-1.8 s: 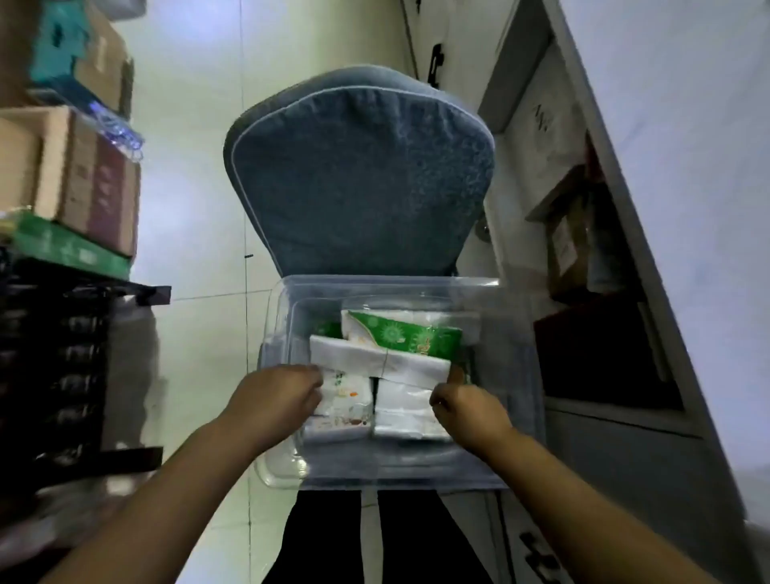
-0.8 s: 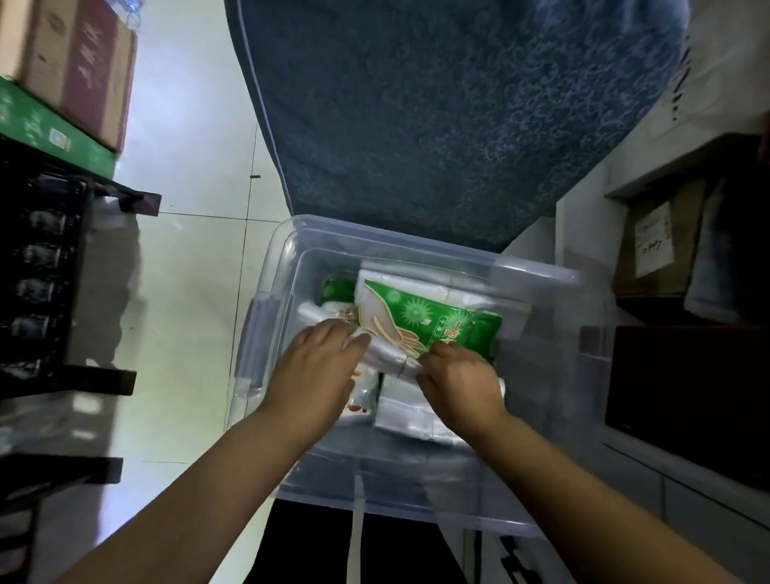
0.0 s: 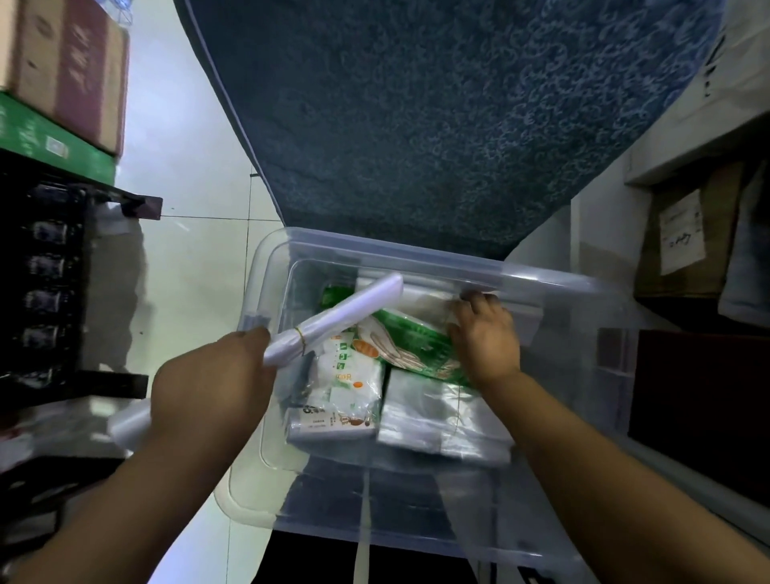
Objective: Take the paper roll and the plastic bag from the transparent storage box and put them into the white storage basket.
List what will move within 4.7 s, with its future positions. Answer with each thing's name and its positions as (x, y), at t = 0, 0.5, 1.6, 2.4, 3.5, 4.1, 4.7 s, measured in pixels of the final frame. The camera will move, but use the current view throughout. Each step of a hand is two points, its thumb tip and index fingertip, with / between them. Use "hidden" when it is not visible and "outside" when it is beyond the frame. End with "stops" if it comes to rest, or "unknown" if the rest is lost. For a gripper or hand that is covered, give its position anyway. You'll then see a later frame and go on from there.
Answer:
banded bundle of white plastic bags: (267, 354) (266, 356) (301, 395) hidden hidden hidden hidden
banded bundle of white plastic bags: (445, 307) (445, 318) (634, 467) hidden hidden hidden outside
green pack of disposable gloves: (411, 346) (407, 360) (410, 389) stops
left hand: (265, 357)/(261, 363) (269, 361)/(261, 367) (307, 383)/(285, 389) unknown
right hand: (457, 330)/(459, 315) (431, 354)/(458, 301) (665, 534)/(705, 516) unknown

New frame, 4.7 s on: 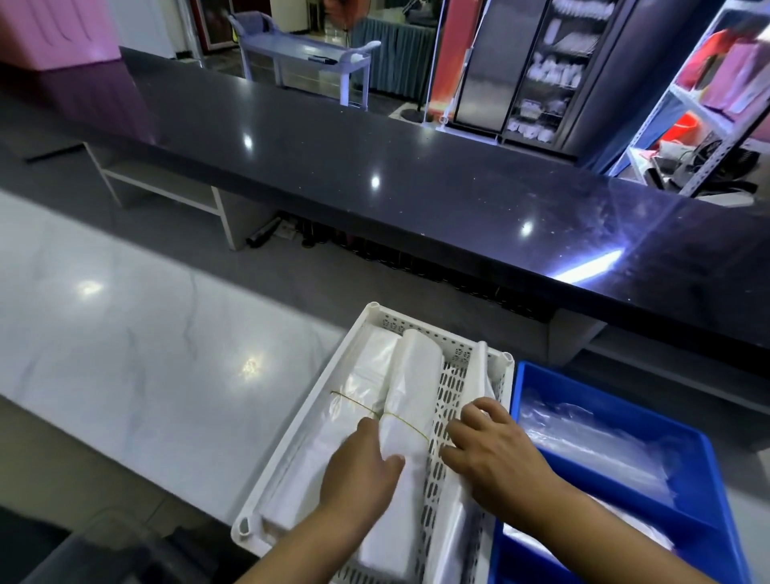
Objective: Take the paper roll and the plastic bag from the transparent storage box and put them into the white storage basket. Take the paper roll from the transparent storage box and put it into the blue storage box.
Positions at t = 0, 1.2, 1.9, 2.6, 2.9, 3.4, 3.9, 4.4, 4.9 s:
banded bundle of white plastic bags: (401, 443) (414, 510) stops
loose stack of white plastic bags: (462, 464) (436, 463) (385, 441) (377, 427) stops
left hand: (399, 448)/(385, 431) (398, 477)/(396, 484) (373, 459)/(368, 412) (194, 549)/(192, 521) outside outside outside outside outside
right hand: (464, 473)/(464, 472) (442, 391)/(432, 389) (403, 398)/(390, 370) (297, 416)/(294, 415) (38, 561)/(73, 551) outside outside outside outside

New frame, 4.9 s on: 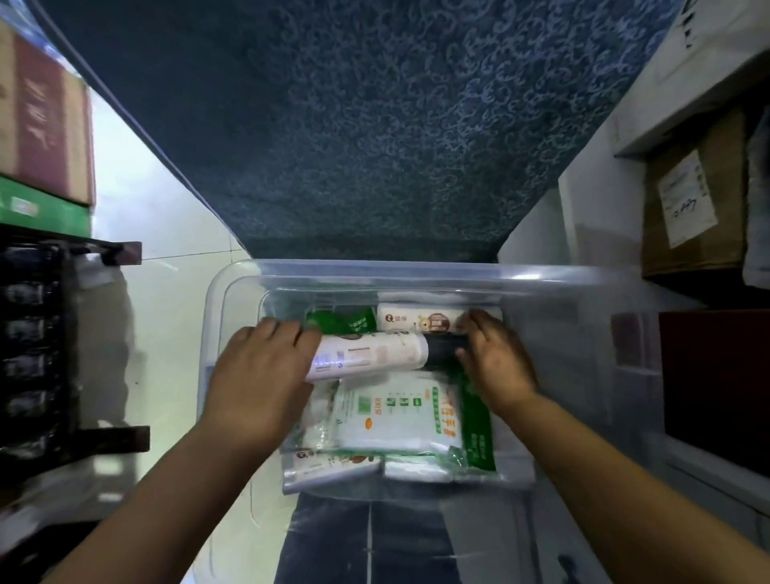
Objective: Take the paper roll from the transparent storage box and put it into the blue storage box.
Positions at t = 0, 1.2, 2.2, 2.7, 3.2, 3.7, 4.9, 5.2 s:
white roll with printed label: (355, 355) (542, 341) hidden hidden hidden hidden hidden hidden
white roll with printed label: (436, 319) outside hidden hidden hidden hidden hidden hidden

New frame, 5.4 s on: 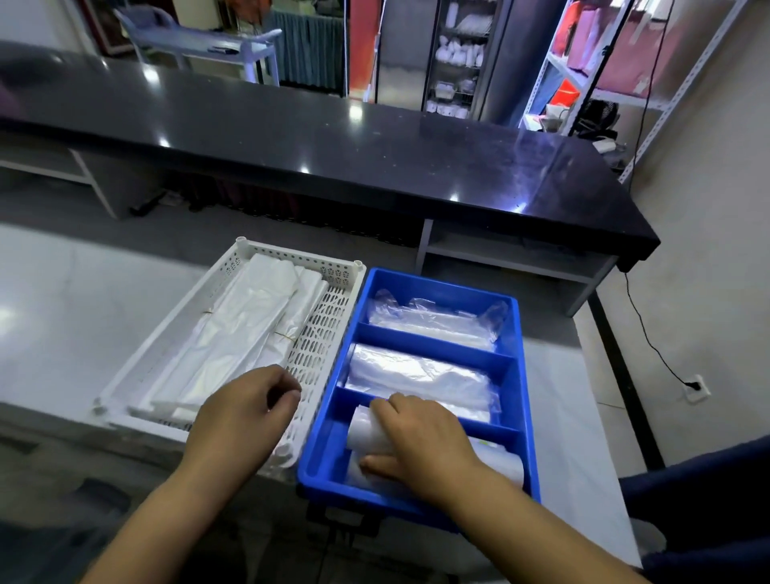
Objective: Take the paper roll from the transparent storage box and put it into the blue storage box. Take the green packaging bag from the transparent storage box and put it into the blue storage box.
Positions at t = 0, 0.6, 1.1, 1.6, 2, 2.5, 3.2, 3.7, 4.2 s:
clear plastic film roll: (436, 449) (411, 460) (398, 441) stops
left hand: (294, 393)/(298, 398) (183, 438)/(186, 440) outside outside outside outside outside outside outside
right hand: (363, 456)/(379, 417) (326, 420)/(338, 397) outside outside outside outside outside outside outside

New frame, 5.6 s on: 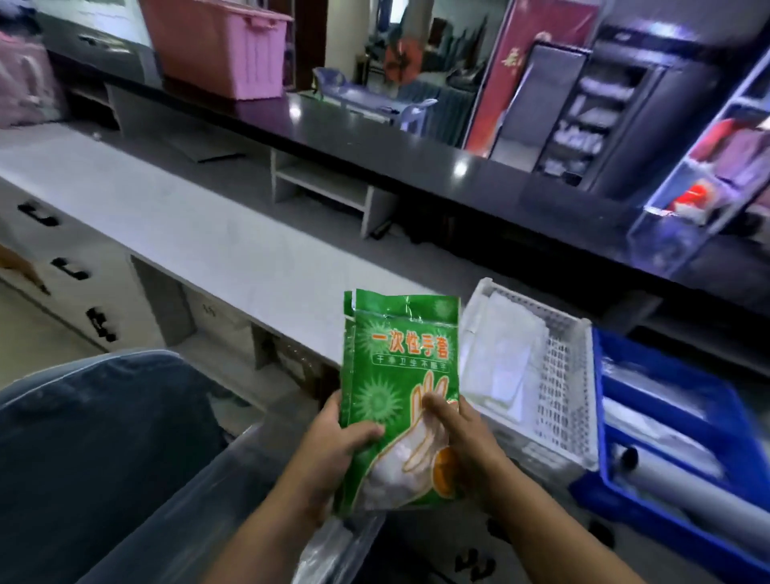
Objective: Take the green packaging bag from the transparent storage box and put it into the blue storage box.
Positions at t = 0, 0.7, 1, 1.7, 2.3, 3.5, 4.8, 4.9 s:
green pack of disposable gloves: (401, 403) (676, 349) outside outside (682, 359) (681, 369) stops
green pack of disposable gloves: (397, 400) (673, 345) outside outside (683, 355) (684, 343) stops
loose clear plastic gloves: (656, 388) (711, 383) (727, 382) (682, 385) (733, 401) (730, 360) (687, 392) (687, 388)
left hand: (380, 439)/(376, 398) (669, 378)/(656, 357) (672, 375)/(670, 366) (650, 393)/(641, 386) (680, 433)/(685, 416) (701, 368)/(698, 359) (640, 379)/(652, 375) (630, 383)/(645, 374)
right hand: (420, 400)/(416, 391) (697, 374)/(695, 357) outside outside (708, 369)/(710, 348) (737, 377)/(728, 357) (709, 404)/(700, 399) (714, 401)/(704, 393)

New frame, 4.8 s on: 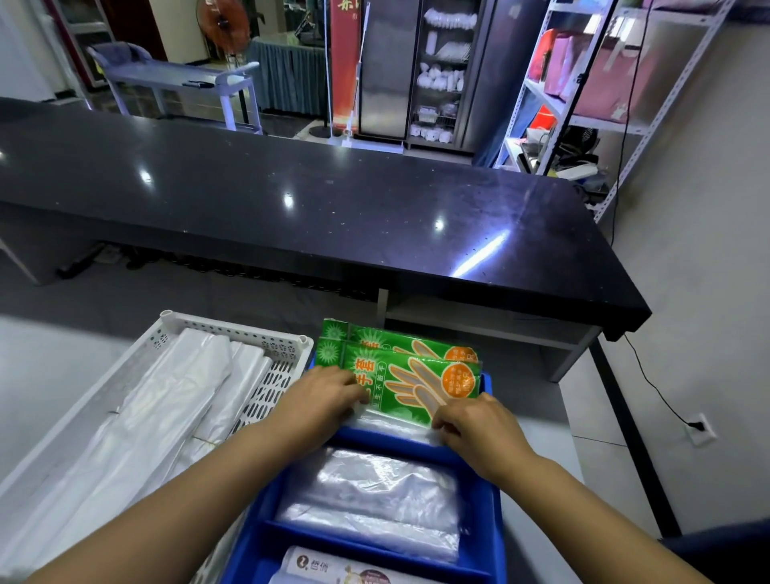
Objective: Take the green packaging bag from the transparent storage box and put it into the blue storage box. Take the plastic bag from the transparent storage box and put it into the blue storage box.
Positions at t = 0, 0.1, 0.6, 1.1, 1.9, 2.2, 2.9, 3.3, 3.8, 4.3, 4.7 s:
loose clear plastic gloves: (395, 424) (391, 420) (369, 420) hidden hidden hidden hidden hidden hidden hidden hidden
left hand: (346, 416)/(364, 403) (330, 428)/(349, 407) (276, 407)/(289, 387) outside outside outside outside outside outside outside outside
right hand: (433, 427)/(428, 419) (436, 421)/(431, 410) (403, 389)/(418, 398) (74, 475)/(91, 454) outside outside outside outside outside outside outside

